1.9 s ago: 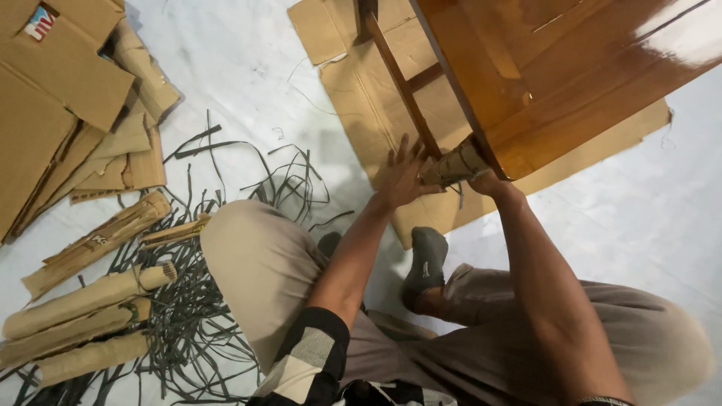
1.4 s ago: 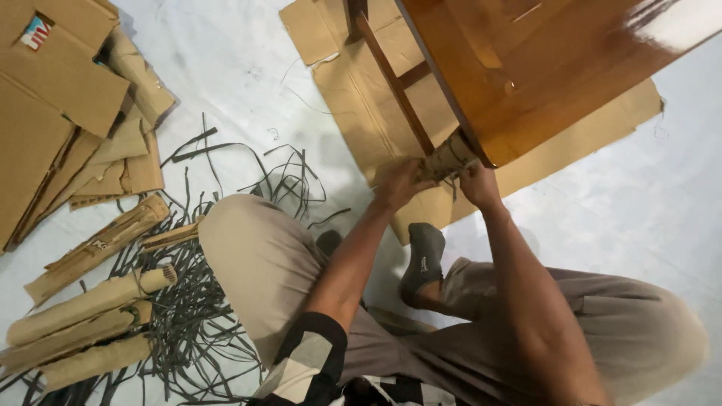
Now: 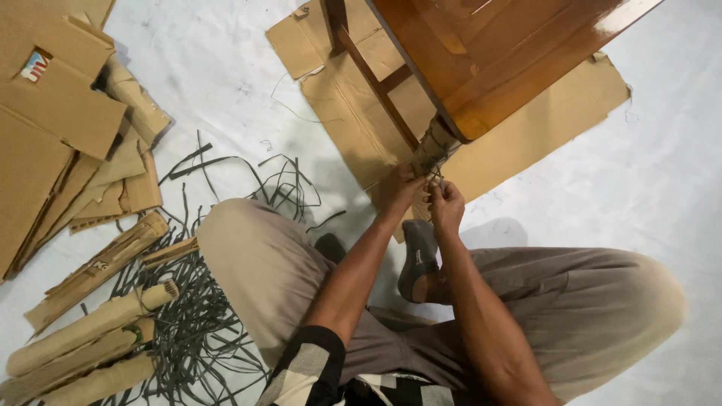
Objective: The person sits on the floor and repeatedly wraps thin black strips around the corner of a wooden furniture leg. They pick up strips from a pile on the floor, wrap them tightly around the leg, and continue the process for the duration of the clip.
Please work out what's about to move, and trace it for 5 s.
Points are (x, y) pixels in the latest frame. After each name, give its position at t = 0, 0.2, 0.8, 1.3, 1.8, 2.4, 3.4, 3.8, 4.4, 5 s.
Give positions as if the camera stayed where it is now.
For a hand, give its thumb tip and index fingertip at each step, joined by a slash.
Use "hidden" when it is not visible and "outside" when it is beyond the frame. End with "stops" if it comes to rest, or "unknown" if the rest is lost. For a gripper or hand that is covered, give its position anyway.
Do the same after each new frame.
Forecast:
left hand: (429, 179)/(420, 180) (426, 171)/(417, 182) (425, 177)/(415, 172) (414, 180)/(412, 182) (416, 176)/(415, 195) (420, 186)/(421, 189) (425, 183)/(423, 180) (425, 187)/(423, 186) (428, 188)/(426, 183) (424, 192)/(420, 183)
right hand: (434, 182)/(431, 187) (435, 183)/(432, 188) (429, 183)/(437, 186) (427, 183)/(436, 186) (427, 181)/(434, 188) (423, 190)/(425, 196) (429, 187)/(430, 195) (419, 196)/(420, 199) (427, 191)/(430, 190) (431, 200)/(427, 193)

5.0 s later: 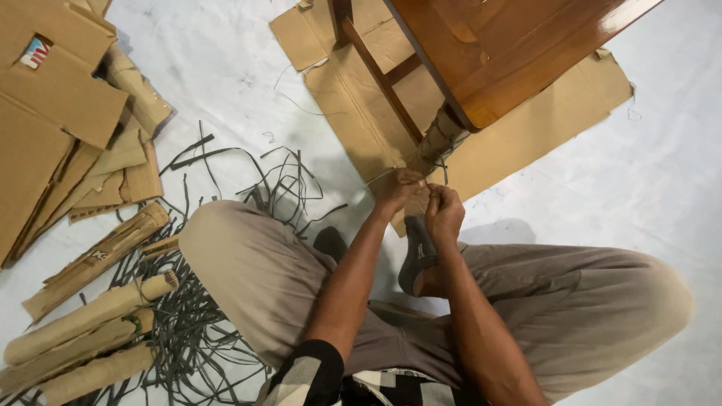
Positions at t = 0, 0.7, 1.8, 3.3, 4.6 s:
left hand: (427, 187)/(423, 178) (422, 184)/(421, 185) (418, 189)/(415, 188) (418, 184)/(422, 184) (403, 175)/(402, 183)
right hand: (435, 195)/(430, 188) (432, 197)/(428, 195) (426, 188)/(425, 186) (426, 187)/(427, 187) (439, 176)/(447, 177)

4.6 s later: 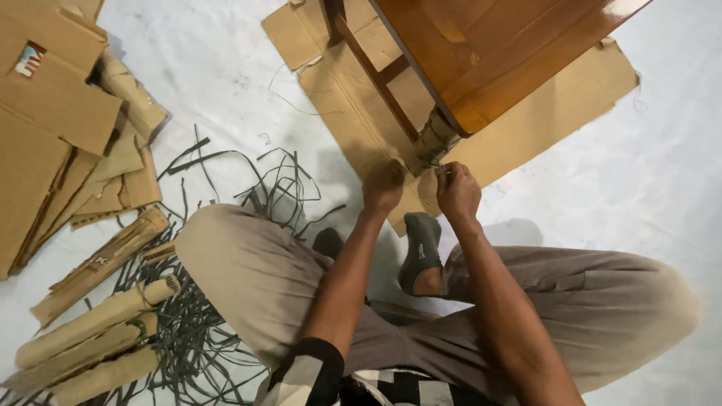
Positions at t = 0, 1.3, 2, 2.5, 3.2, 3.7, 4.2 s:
left hand: (400, 172)/(400, 180) (417, 180)/(415, 180) (421, 171)/(419, 177) (423, 172)/(420, 173) (419, 174)/(419, 172) (416, 170)/(418, 168) (415, 164)/(415, 165)
right hand: (438, 172)/(446, 173) (422, 178)/(425, 174) (427, 176)/(425, 177) (429, 174)/(430, 175) (424, 176)/(428, 172) (425, 174)/(425, 172) (432, 177)/(437, 177)

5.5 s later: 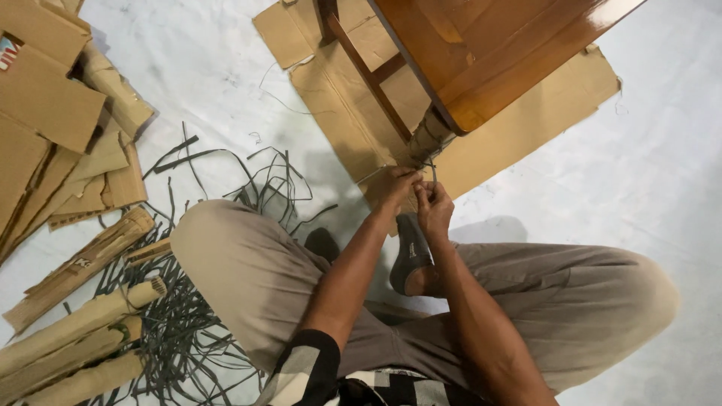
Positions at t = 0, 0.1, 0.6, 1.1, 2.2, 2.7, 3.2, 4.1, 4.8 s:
thin black strip: hidden hidden (294, 163) (294, 163) (372, 191) (414, 203) (452, 179) (458, 176) (449, 157)
left hand: (422, 173)/(417, 174) (422, 172)/(417, 175) (402, 187)/(400, 186) (374, 202)/(376, 198) (375, 210)/(379, 199) (415, 234)/(412, 235) (417, 194)/(415, 190) (436, 156)/(437, 142) (428, 159)/(422, 162)
right hand: (419, 188)/(421, 189) (419, 189)/(421, 190) (409, 209)/(414, 208) (403, 210)/(408, 210) (381, 185)/(384, 179) (422, 189)/(421, 195) (497, 185)/(479, 188) (473, 153)/(470, 150) (469, 163)/(470, 165)

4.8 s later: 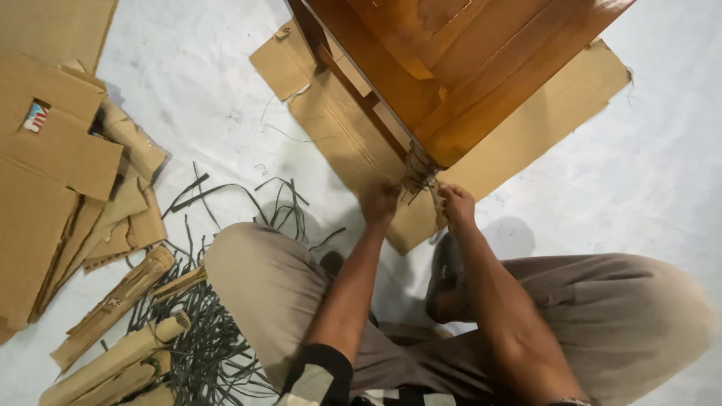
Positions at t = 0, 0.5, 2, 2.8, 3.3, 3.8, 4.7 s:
thin black strip: (420, 184) (418, 206) (414, 221) (409, 222) (409, 220) (410, 222) (414, 212)
left hand: (398, 188)/(395, 189) (403, 220)/(400, 213) (413, 232)/(410, 227) (404, 227)/(401, 226) (404, 222)/(404, 220) (400, 226)/(399, 223) (395, 222)/(393, 224)
right hand: (443, 187)/(444, 189) (429, 216)/(432, 220) (418, 235)/(419, 226) (411, 233)/(411, 234) (414, 230)/(414, 233) (412, 232)/(414, 233) (424, 224)/(429, 229)

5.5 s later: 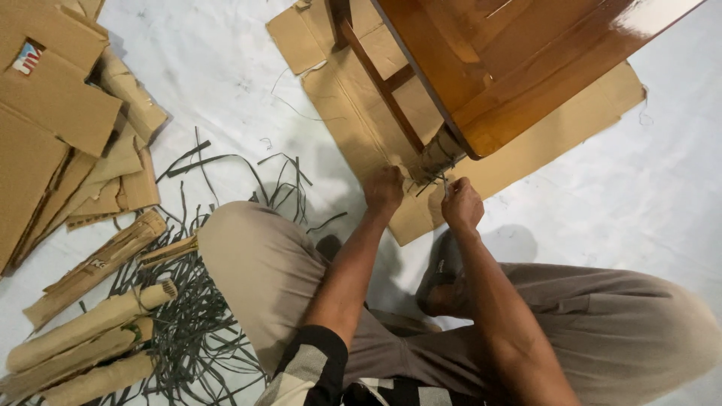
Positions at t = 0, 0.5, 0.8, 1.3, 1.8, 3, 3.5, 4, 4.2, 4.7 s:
left hand: (401, 179)/(395, 177) (400, 190)/(407, 185) (405, 195)/(414, 191) (414, 189)/(412, 188) (415, 187)/(412, 186) (417, 188)/(414, 183) (413, 188)/(416, 184) (406, 182)/(408, 183) (406, 179)/(403, 177) (410, 177)/(409, 178)
right hand: (449, 188)/(455, 191) (435, 197)/(431, 189) (427, 197)/(422, 186) (419, 192)/(423, 194) (419, 194)/(421, 192) (423, 194)/(419, 189) (420, 193)/(418, 190) (423, 196)/(426, 197) stops

